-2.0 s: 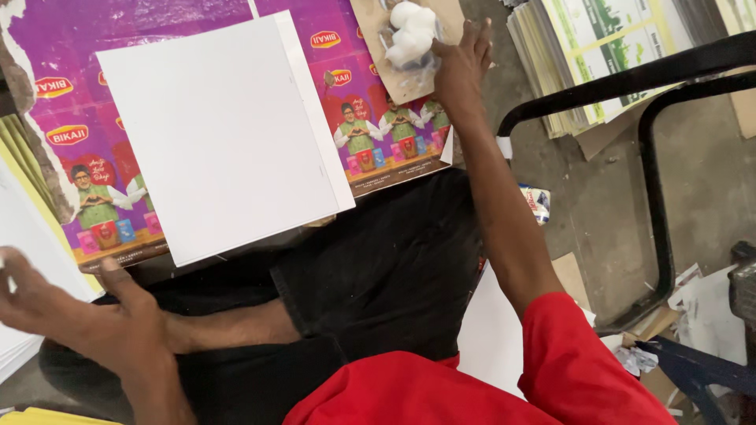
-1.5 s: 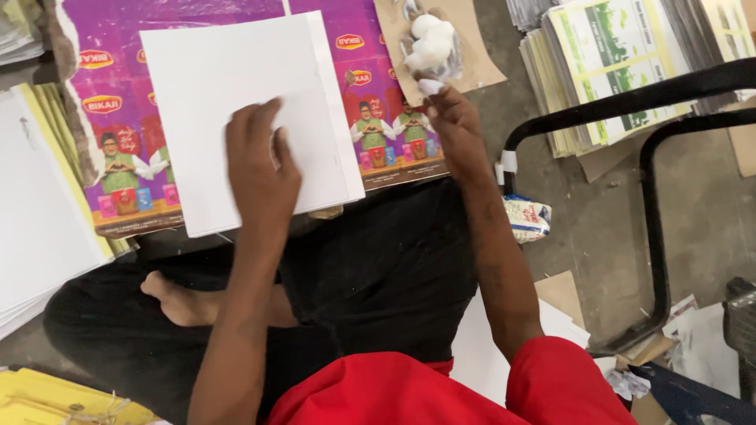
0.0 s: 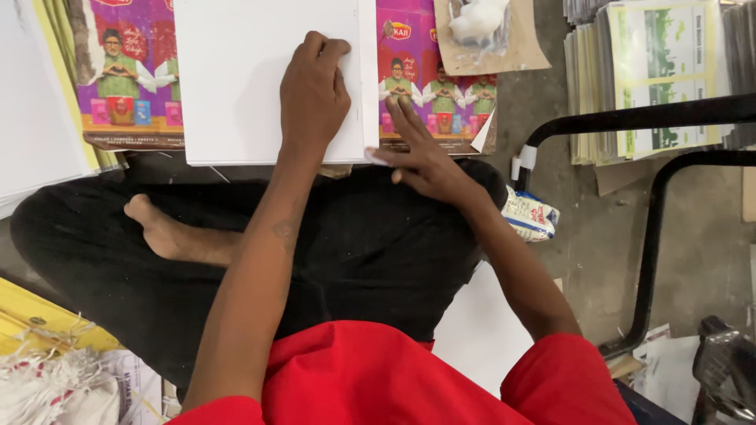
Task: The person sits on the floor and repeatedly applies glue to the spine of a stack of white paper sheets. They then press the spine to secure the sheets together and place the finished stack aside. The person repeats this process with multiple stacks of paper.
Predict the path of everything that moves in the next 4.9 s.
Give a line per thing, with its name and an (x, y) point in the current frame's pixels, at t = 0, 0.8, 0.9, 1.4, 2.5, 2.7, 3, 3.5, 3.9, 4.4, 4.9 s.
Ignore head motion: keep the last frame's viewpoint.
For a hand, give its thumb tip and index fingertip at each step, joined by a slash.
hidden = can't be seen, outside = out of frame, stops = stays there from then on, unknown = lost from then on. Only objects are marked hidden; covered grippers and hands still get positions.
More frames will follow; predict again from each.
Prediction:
white paper set with yellow spine: (276, 61) (289, 69) (288, 68) (292, 66) (288, 60) (288, 61) (286, 63) (286, 72) (294, 68) stops
left hand: (337, 65)/(344, 50) (370, 75)/(340, 64) (370, 76)/(341, 65) (376, 82)/(341, 69) (362, 74)/(348, 81) (364, 76)/(342, 70) (362, 78)/(335, 59) (353, 82)/(353, 48) (353, 84)/(358, 53) (353, 82)/(356, 51) (245, 105)/(192, 81)
right hand: (388, 172)/(366, 151) (416, 135)/(433, 95) (417, 117)/(434, 79) (380, 99)/(417, 58) (380, 94)/(430, 50) (373, 85)/(415, 37) (358, 57)/outside (349, 3)/outside (361, 105)/(423, 30) (365, 162)/(414, 104) (375, 186)/(444, 132)

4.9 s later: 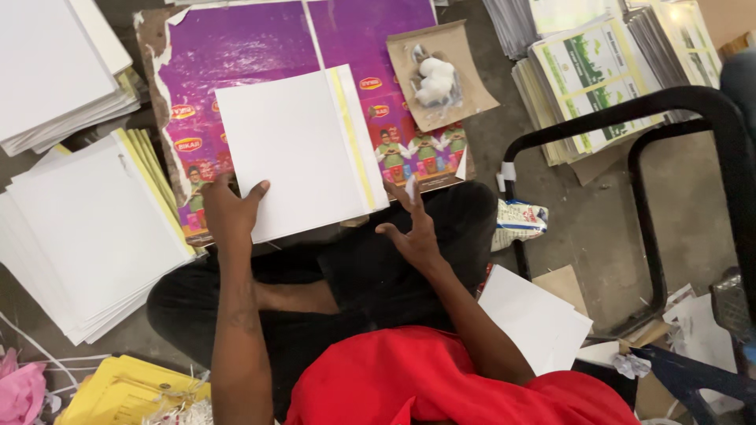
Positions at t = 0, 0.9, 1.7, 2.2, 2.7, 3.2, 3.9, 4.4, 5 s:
white paper set with yellow spine: (301, 152) (102, 215) stops
white paper set with dark spots: hidden (302, 142) (302, 142) (298, 145) (302, 147) (294, 150) (285, 150) (271, 152) (277, 150)
left hand: (267, 184)/(226, 175) (95, 243)/(47, 235) (268, 243)/(221, 192) (265, 239)/(241, 204) (274, 243)/(227, 214) (242, 230)/(255, 222) (224, 256)/(246, 227) (241, 233)/(248, 233) (297, 143)/(292, 124)
right hand: (375, 226)/(417, 176) (388, 209)/(429, 163) (370, 218)/(381, 139) (369, 212)/(376, 155) (361, 220)/(398, 154) (360, 196)/(403, 153) (352, 196)/(384, 152) (342, 198)/(372, 149) (343, 197)/(374, 148)

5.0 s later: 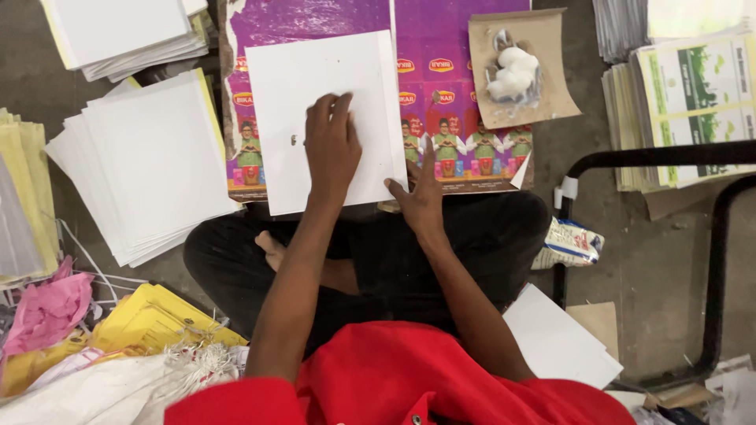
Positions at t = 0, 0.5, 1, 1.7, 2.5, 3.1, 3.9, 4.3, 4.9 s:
white paper set with dark spots: (327, 122) (325, 121) (320, 125) (322, 120) (318, 134) (318, 135) (316, 128) stops
left hand: (349, 118)/(347, 97) (360, 101)/(357, 76) (353, 109)/(361, 74) (351, 109)/(360, 73) (386, 110)/(354, 87) (383, 120)/(352, 90) (376, 118)/(361, 119) (376, 119)/(354, 108) (373, 120)/(365, 92)
right hand: (386, 181)/(429, 134) (389, 184)/(428, 137) (390, 56)/(381, 37) (404, 104)/(382, 92) (422, 207)/(426, 175) (417, 175)/(440, 134) (389, 151)/(415, 103) (383, 108)/(406, 59) (376, 79)/(377, 24)

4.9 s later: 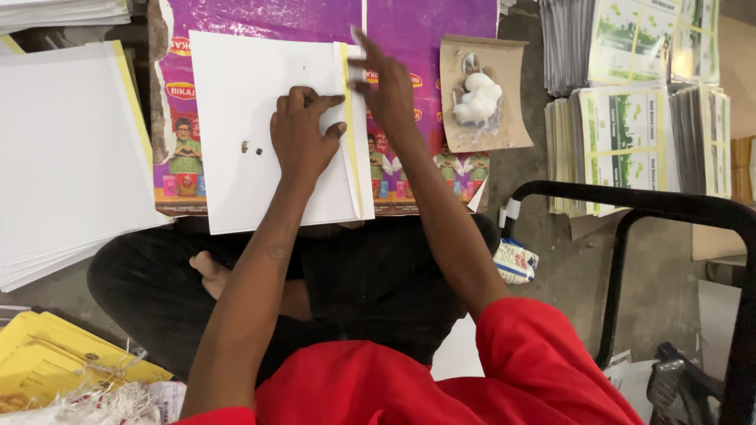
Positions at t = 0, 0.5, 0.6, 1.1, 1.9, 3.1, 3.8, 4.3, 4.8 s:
left hand: (343, 129)/(338, 98) (342, 128)/(340, 101) (342, 128)/(340, 101) (350, 147)/(332, 95) (359, 192)/(335, 101) (346, 182)/(342, 102) (236, 153)/(204, 136) (215, 160)/(198, 155) (195, 169)/(176, 160)
right hand: (347, 85)/(357, 26) (352, 200)/(364, 148) (354, 216)/(365, 168) (378, 209)/(393, 182) (376, 200)/(412, 165) (359, 199)/(370, 158) (362, 213)/(394, 173) (360, 200)/(384, 161) (366, 197)/(390, 156)

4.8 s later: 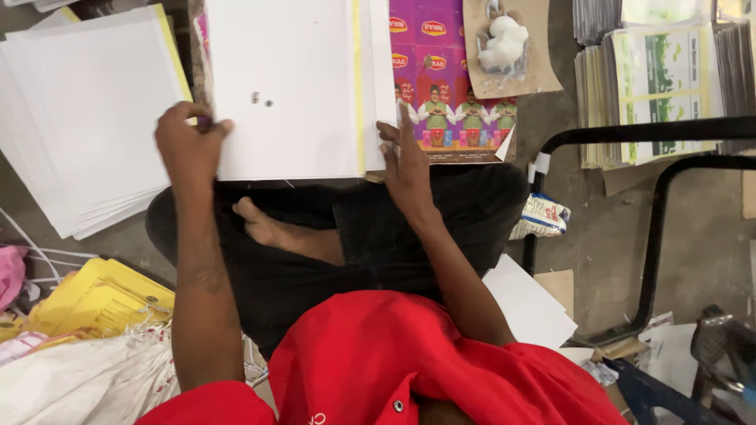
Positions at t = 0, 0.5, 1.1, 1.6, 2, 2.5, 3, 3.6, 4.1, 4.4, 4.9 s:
white paper set with dark spots: (293, 83) (81, 91) (78, 116) stops
plain white paper set: (380, 77) (309, 84) (311, 85) (317, 87) (319, 84) (316, 81) (318, 90) (319, 84) (327, 78) (326, 83) (336, 76)
left hand: (224, 124)/(207, 116) (48, 184)/(16, 165) (108, 189)/(53, 166) (269, 187)/(243, 156) (268, 186)/(253, 170) (261, 176)/(232, 135) (234, 25)/(239, 41) (216, 25)/(217, 5) outside outside outside
right hand: (383, 147)/(404, 102) (375, 154)/(400, 106) (367, 174)/(399, 110) (379, 179)/(399, 109) (383, 176)/(400, 108) (381, 162)/(421, 88) (362, 43)/outside (373, 37)/outside (339, 183)/(327, 120) (339, 175)/(328, 119) (341, 173)/(335, 112)

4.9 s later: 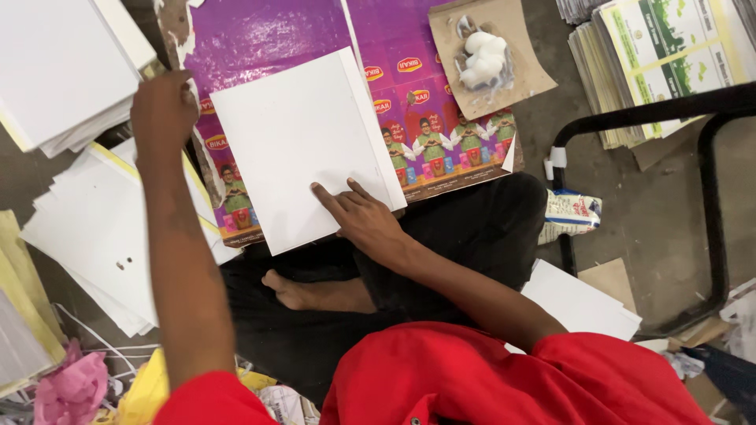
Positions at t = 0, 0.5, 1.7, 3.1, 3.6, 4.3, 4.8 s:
plain white paper set: (307, 150) (315, 144) (301, 151) (287, 155) (286, 154) (295, 161) (286, 162)
left hand: (189, 94)/(194, 79) (281, 158)/(294, 137) (318, 145)/(295, 134) (308, 143)/(287, 129) (306, 142)/(285, 130) (324, 142)/(295, 143) (343, 148)/(294, 138)
right hand: (339, 230)/(316, 181) (339, 228)/(330, 171) (495, 92)/(484, 78) (368, 128)/(351, 116) (405, 231)/(380, 213) (404, 209)/(408, 162) (409, 206)/(411, 161)

